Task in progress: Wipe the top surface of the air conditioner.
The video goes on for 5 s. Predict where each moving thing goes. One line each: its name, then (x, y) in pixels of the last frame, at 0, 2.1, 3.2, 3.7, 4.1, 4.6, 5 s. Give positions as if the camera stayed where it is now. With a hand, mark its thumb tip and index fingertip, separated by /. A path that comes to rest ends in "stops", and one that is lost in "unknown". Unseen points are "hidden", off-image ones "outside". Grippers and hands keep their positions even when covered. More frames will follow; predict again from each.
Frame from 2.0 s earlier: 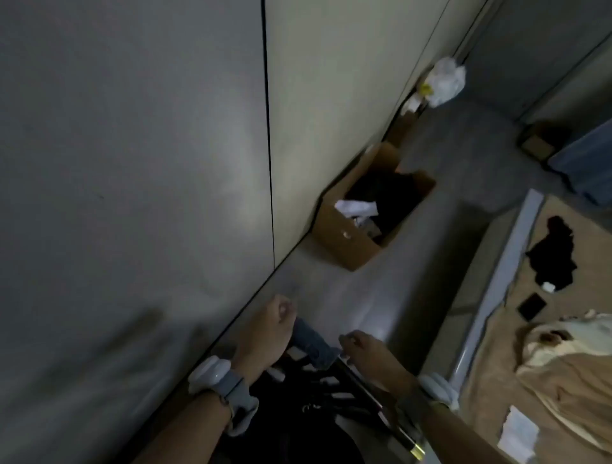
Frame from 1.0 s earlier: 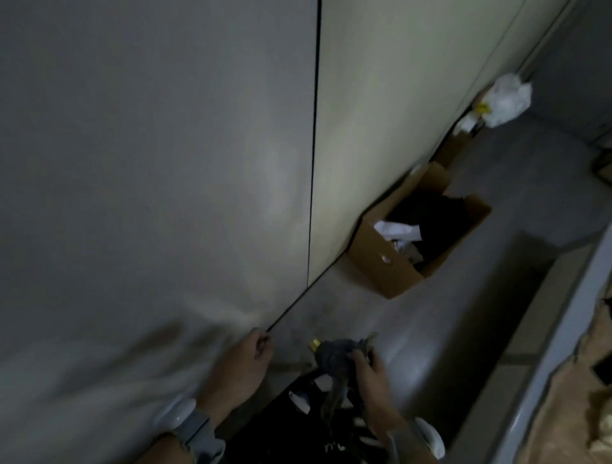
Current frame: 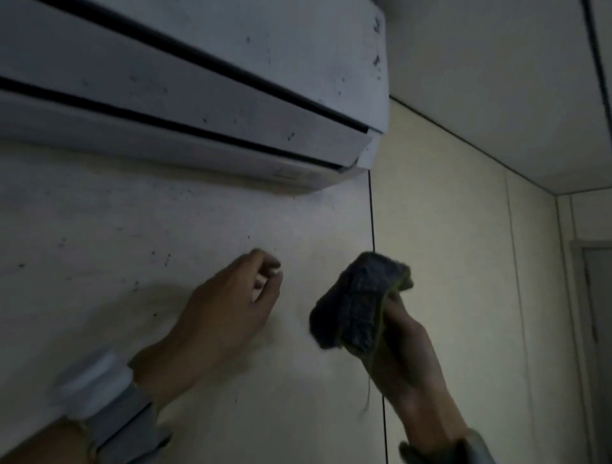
dark gray cleaning cloth with green trim: (360, 301) (360, 75) (367, 114) (350, 146) (378, 162) (351, 152) (357, 169)
left hand: (282, 271)/(283, 271) (311, 116)/(305, 77) (313, 108)/(306, 72) (310, 107)/(305, 66) stops
right hand: (363, 293)/(353, 263) (350, 29)/(359, 7) (336, 73)/(350, 28) (356, 108)/(375, 88) (366, 139)/(382, 104) (325, 124)/(355, 87) (375, 124)/(397, 113)

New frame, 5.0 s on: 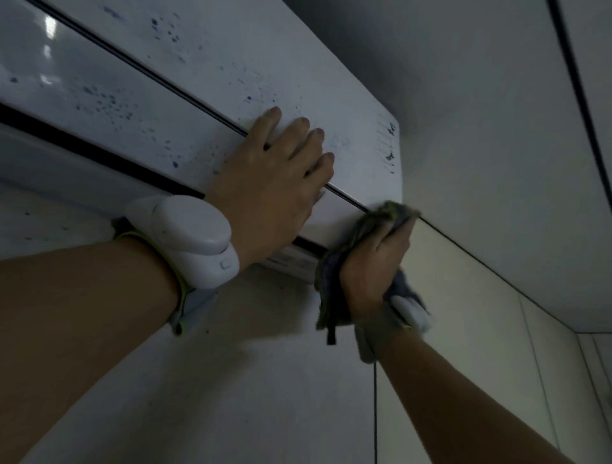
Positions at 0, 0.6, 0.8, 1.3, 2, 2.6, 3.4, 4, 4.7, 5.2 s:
dark gray cleaning cloth with green trim: (361, 266) (347, 265) (357, 255) (363, 168) (361, 193) (355, 144) (348, 140) (343, 145) (330, 113) (356, 184)
left hand: (316, 182)/(317, 143) (304, 187)/(312, 143) (308, 189)/(328, 142) (278, 144)/(275, 99) (269, 134)/(271, 92) (270, 141)/(272, 102) (266, 138)/(273, 101) (267, 139)/(263, 106) (221, 116)/(221, 78) (222, 115)/(226, 72)
right hand: (386, 218)/(411, 212) (324, 220)/(372, 198) (344, 196)/(380, 183) (354, 105)/(372, 97) (326, 147)/(349, 118) (323, 112)/(336, 99) (310, 106)/(331, 98) (311, 91)/(332, 73) (300, 38)/(318, 43) (323, 165)/(336, 122)

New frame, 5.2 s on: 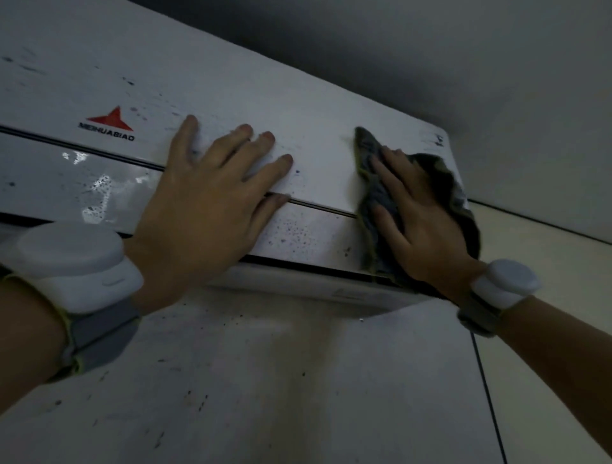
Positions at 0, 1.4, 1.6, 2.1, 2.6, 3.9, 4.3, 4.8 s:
dark gray cleaning cloth with green trim: (413, 210) (374, 233) (315, 220) (427, 239) (320, 198) (293, 129) (287, 140) (392, 234)
left hand: (278, 192)/(273, 154) (224, 190)/(233, 152) (221, 191)/(231, 150) (219, 191)/(227, 154) (202, 174)/(193, 117) (190, 174)/(192, 129) (189, 170)/(190, 128) (189, 171)/(190, 121)
right hand: (375, 202)/(378, 157) (331, 198)/(360, 167) (286, 202)/(312, 157) (387, 212)/(402, 180) (270, 176)/(285, 129) (251, 85)/(271, 59) (234, 107)/(250, 70) (344, 230)/(342, 174)

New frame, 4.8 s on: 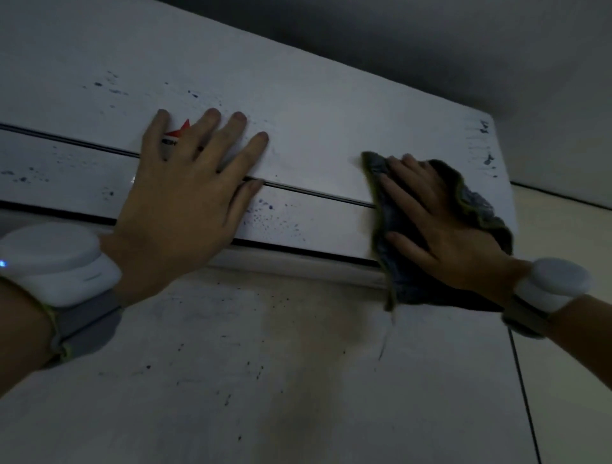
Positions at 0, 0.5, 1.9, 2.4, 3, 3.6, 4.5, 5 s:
dark gray cleaning cloth with green trim: (435, 232) (392, 238) (331, 206) (364, 243) (329, 236) (283, 144) (380, 271) (501, 359)
left hand: (251, 177)/(249, 130) (241, 177)/(240, 132) (190, 170)/(180, 119) (184, 166)/(177, 117) (165, 167)/(172, 123) (165, 167)/(172, 129) (207, 278)/(220, 240) (272, 342)/(299, 325)
right hand: (388, 227)/(387, 172) (353, 198)/(381, 165) (282, 182)/(294, 127) (320, 196)/(356, 162) (287, 201)/(316, 157) (220, 78)/(253, 59) (330, 240)/(340, 197) (522, 289)/(507, 286)

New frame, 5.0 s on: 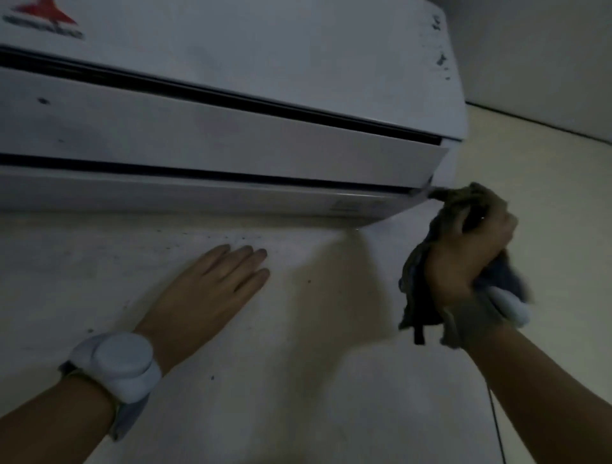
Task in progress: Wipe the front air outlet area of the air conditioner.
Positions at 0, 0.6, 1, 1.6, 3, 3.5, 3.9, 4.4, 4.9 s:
dark gray cleaning cloth with green trim: (453, 258) (386, 236) (384, 244) (383, 238) (2, 268) (131, 260) outside outside outside
left hand: (231, 283)/(258, 263) (237, 282)/(258, 264) (237, 288)/(258, 265) (232, 294)/(253, 263) outside outside outside outside outside
right hand: (473, 190)/(460, 188) (370, 216)/(406, 187) (399, 207)/(409, 195) (392, 209)/(398, 195) outside (126, 194)/(135, 179) outside outside outside

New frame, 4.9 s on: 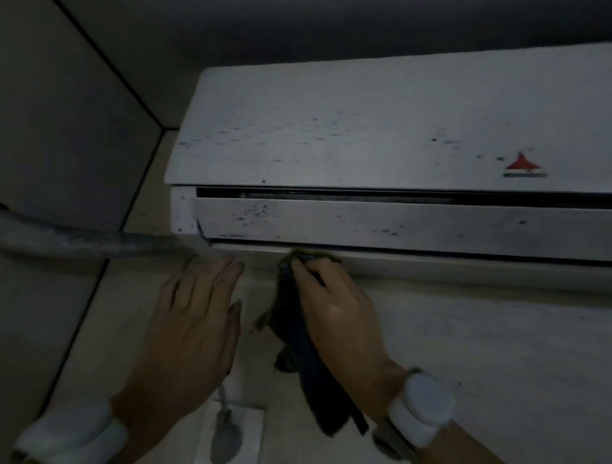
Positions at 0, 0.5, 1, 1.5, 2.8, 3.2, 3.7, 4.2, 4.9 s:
dark gray cleaning cloth with green trim: (304, 335) (585, 284) (552, 278) (528, 272) (408, 263) (585, 275) (372, 256) (475, 266) (453, 258)
left hand: (233, 304)/(233, 266) (434, 293)/(439, 241) (434, 287)/(437, 236) (408, 292)/(407, 245) (356, 319)/(343, 286) (381, 290)/(367, 238) (318, 293)/(306, 245) (338, 308)/(332, 260) (341, 300)/(338, 260)
right hand: (300, 282)/(298, 258) (599, 224)/(606, 207) (558, 242)/(544, 211) (536, 240)/(533, 202) (411, 226)/(401, 195) (585, 237)/(590, 198) (375, 226)/(369, 194) (479, 233)/(477, 200) (459, 229)/(463, 196)

